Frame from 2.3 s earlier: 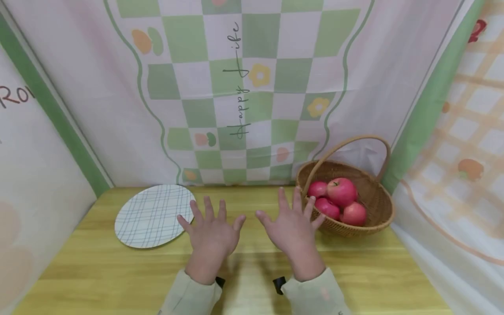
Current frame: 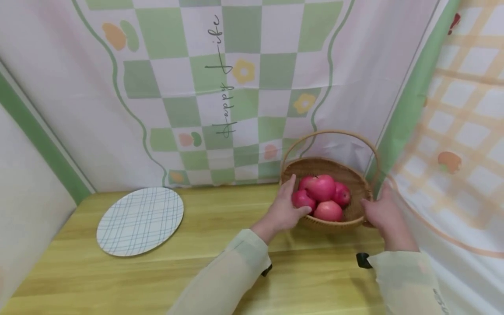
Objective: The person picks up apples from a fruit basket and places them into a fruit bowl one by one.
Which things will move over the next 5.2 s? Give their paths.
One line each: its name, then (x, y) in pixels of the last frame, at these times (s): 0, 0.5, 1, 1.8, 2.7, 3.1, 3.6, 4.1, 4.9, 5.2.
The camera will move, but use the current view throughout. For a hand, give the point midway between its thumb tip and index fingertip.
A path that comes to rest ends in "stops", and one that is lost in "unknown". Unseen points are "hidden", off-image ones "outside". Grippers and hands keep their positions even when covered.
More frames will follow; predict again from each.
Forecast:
wicker basket with handle: (327, 192) (325, 197) (324, 199) (312, 205) (305, 205) (300, 204) stops
red apple: (321, 187) (321, 187) (321, 187) (321, 187) (321, 187) (321, 187) (267, 202) (268, 203) (270, 206) (266, 204)
left hand: (312, 189) (300, 194) (294, 195) (281, 197) (277, 207) (274, 196) (280, 191) (288, 203) stops

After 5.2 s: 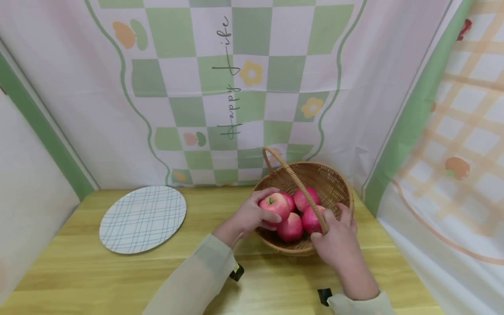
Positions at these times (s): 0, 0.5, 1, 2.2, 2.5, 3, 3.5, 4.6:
red apple: (273, 208) (263, 205) (229, 200) (137, 196) (134, 199) (135, 200) (136, 197) hidden
left hand: (292, 204) (282, 201) (249, 197) (147, 184) (145, 189) (143, 191) (140, 191) unknown

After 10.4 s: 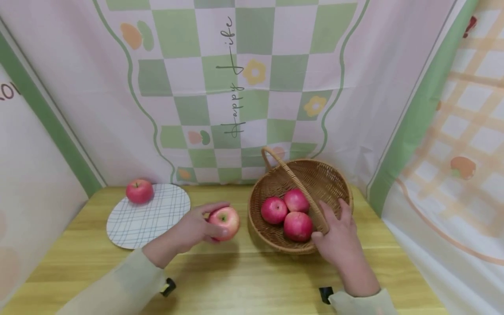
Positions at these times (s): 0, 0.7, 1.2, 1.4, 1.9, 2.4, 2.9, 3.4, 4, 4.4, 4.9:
red-yellow apple: (224, 223) (144, 227) (124, 227) (123, 227) (120, 221) (119, 217) (117, 215) stops
left hand: (240, 218) (159, 221) (138, 221) (136, 220) (133, 213) (130, 209) (126, 209) (124, 209) (125, 197) (162, 189) (233, 192)

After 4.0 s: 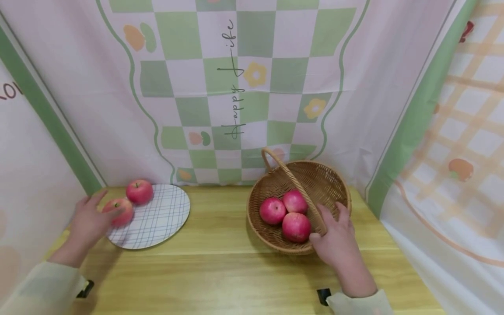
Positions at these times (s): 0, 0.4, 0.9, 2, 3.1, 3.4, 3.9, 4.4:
left hand: (125, 196) (162, 189) (233, 192) (306, 217) (309, 235) stops

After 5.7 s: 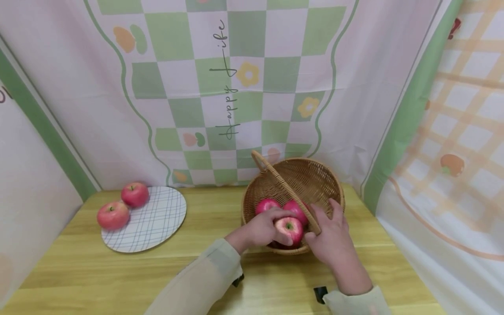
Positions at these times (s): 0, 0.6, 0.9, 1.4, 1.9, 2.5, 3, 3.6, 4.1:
red apple: (288, 231) (285, 224) (283, 218) (273, 212) (242, 200) (198, 196) (169, 197) (169, 197) (167, 193)
left hand: (306, 226) (300, 218) (297, 213) (286, 206) (254, 194) (209, 189) (179, 190) (177, 191) (170, 190)

